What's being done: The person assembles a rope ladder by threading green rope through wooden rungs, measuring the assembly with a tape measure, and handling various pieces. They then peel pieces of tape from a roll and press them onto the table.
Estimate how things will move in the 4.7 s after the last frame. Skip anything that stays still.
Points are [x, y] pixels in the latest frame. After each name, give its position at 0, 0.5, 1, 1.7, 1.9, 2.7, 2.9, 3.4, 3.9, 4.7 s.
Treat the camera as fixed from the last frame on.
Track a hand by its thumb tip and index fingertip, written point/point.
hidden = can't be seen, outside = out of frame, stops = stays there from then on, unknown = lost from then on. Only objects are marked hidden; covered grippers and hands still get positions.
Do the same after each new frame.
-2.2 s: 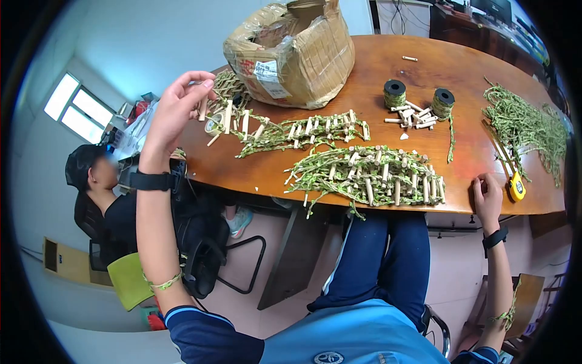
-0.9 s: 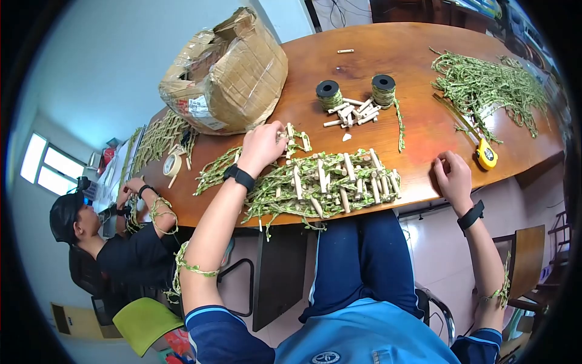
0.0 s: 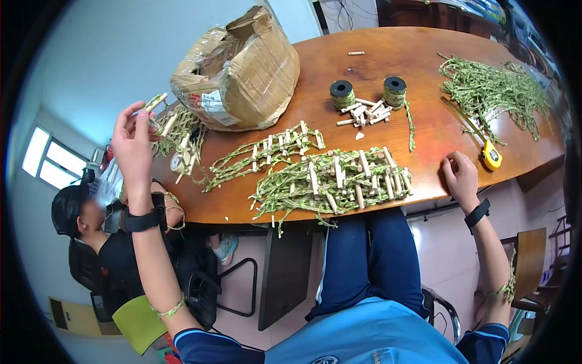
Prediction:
green rope ladder with wooden rungs: [183, 146] [331, 171] [331, 171] [331, 171] hidden hidden hidden hidden hidden hidden
green rope ladder with wooden rungs: [270, 149] [270, 149] [278, 148] [229, 148] [336, 161] [329, 168] [329, 168] [329, 168] hidden hidden
pile of green rope ladders: [335, 183] [335, 183] [335, 183] [335, 183] [335, 183] [335, 183] [335, 183] [335, 183] [338, 181] [324, 177]
left hand: [142, 110]/[142, 102] [327, 117]/[324, 119] [290, 123]/[282, 118] [208, 108]/[207, 94] [336, 129]/[333, 119] [303, 136]/[299, 132] [274, 119]/[272, 121] [274, 112]/[272, 114] [334, 214]/[323, 176] [307, 208]/[313, 178]
right hand: [447, 159]/[450, 160] [447, 159]/[450, 160] [446, 159]/[449, 160] [446, 159]/[449, 160] [446, 159]/[449, 161] [447, 159]/[450, 160] [447, 158]/[450, 161] [446, 158]/[449, 160] [436, 167]/[442, 163] [371, 201]/[379, 162]

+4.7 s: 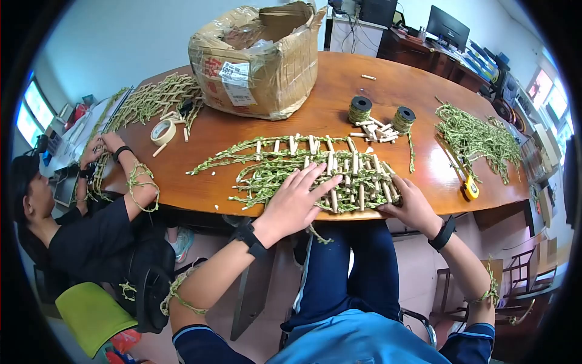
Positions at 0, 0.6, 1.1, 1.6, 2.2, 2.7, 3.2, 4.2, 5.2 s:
pile of green rope ladders: [326, 182] [296, 164] [290, 163] [286, 151] [285, 145] stops
left hand: [320, 207]/[340, 177] [259, 177]/[288, 154] [251, 191]/[251, 156] [242, 164]/[252, 140] [240, 166]/[237, 135] [242, 168]/[224, 148] [243, 169]/[226, 150] [240, 172]/[226, 154] [228, 162]/[218, 152]
right hand: [380, 208]/[390, 175] [346, 186]/[357, 154] [347, 186]/[360, 152] [344, 170]/[353, 149] [393, 170]/[401, 140] [427, 182]/[434, 178] [425, 183]/[433, 176] [431, 185]/[436, 183] [431, 180]/[434, 177]

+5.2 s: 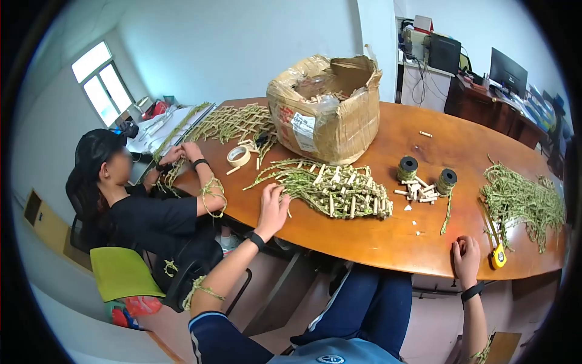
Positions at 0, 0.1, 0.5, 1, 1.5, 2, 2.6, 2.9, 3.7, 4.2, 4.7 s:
roll of masking tape: [238, 156] [238, 156] [239, 155] [238, 147] [316, 243] [386, 300] [396, 296] [394, 303] [402, 312] [409, 299] [395, 310]
left hand: [287, 197]/[280, 186] [271, 180]/[270, 179] [244, 162]/[239, 153] [244, 154]/[242, 154] [300, 261]/[307, 254] [356, 309]/[369, 309] [373, 301]/[386, 294] [372, 304]/[385, 299] [387, 304]/[402, 297] [395, 305]/[405, 294] [390, 314]/[397, 301]
right hand: [458, 244]/[462, 241] [458, 242]/[461, 240] [458, 242]/[461, 239] [458, 242]/[462, 240] [452, 245]/[458, 241] [400, 301]/[401, 286] [409, 292]/[409, 274] [405, 295]/[403, 279] [402, 297]/[393, 289] [423, 295]/[404, 289] [404, 309]/[401, 294]

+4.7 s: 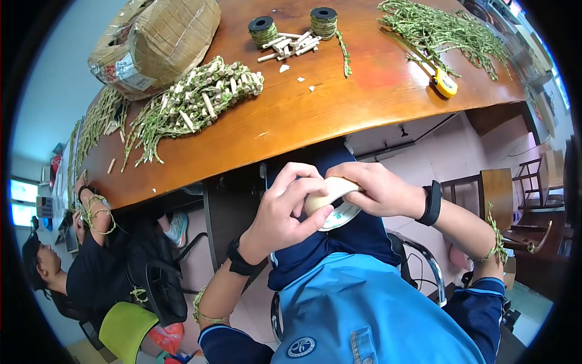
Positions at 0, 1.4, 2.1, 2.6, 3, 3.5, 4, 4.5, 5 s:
roll of masking tape: [333, 203] [335, 235] [341, 240] [331, 209] [337, 217] [338, 223] [338, 225] [341, 224] [343, 225]
left hand: [328, 212]/[325, 191] [318, 240]/[319, 232] [327, 237]/[323, 225] [304, 220]/[296, 208] [310, 222]/[315, 213] [316, 226]/[318, 216] [317, 230]/[319, 222] [321, 225]/[324, 219] [327, 224]/[328, 220]
right hand: [347, 194]/[327, 176] [348, 222]/[330, 211] [348, 225]/[332, 218] [342, 209]/[331, 194] [347, 209]/[332, 199] [349, 213]/[333, 205] [350, 215]/[333, 207] [354, 212]/[334, 204] [354, 212]/[336, 204]

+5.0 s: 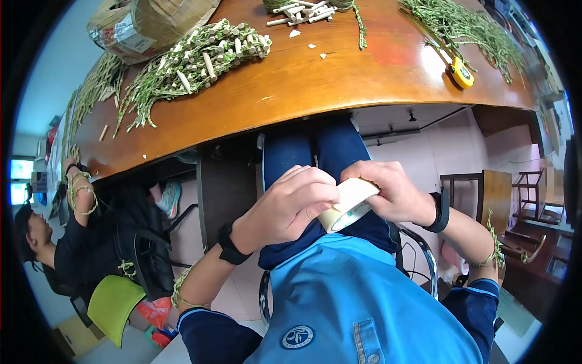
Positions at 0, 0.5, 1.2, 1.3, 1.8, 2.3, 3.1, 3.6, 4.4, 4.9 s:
left hand: [331, 203]/[333, 197] [330, 206]/[340, 198] [327, 203]/[330, 193] [323, 204]/[325, 193] [322, 206]/[325, 198] [319, 207]/[324, 203] [307, 211]/[320, 208] [317, 207]/[319, 199] [318, 210]/[321, 201] [316, 196]/[317, 189]

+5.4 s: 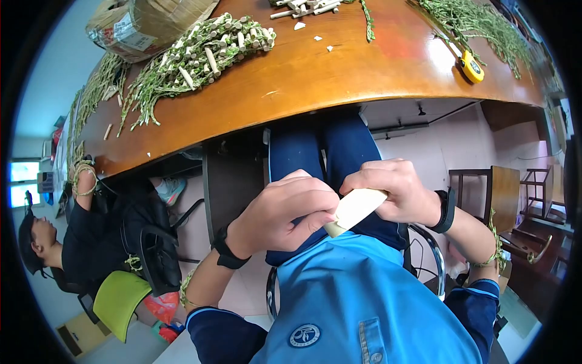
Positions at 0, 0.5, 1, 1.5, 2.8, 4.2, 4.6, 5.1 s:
roll of masking tape: [355, 211] [355, 207] [352, 207] [351, 209] [332, 149] [333, 154] [334, 152] [330, 156]
left hand: [332, 214]/[335, 210] [333, 213]/[333, 202] [332, 213]/[332, 204] [331, 209]/[332, 206] [300, 171]/[296, 169] [303, 165]/[297, 162] [305, 173]/[296, 163] [296, 175]/[292, 170]
right hand: [364, 196]/[344, 191] [367, 192]/[346, 186] [368, 191]/[344, 185] [368, 192]/[344, 186] [330, 191]/[336, 167] [331, 196]/[340, 173] [331, 196]/[342, 171] [330, 200]/[338, 176]

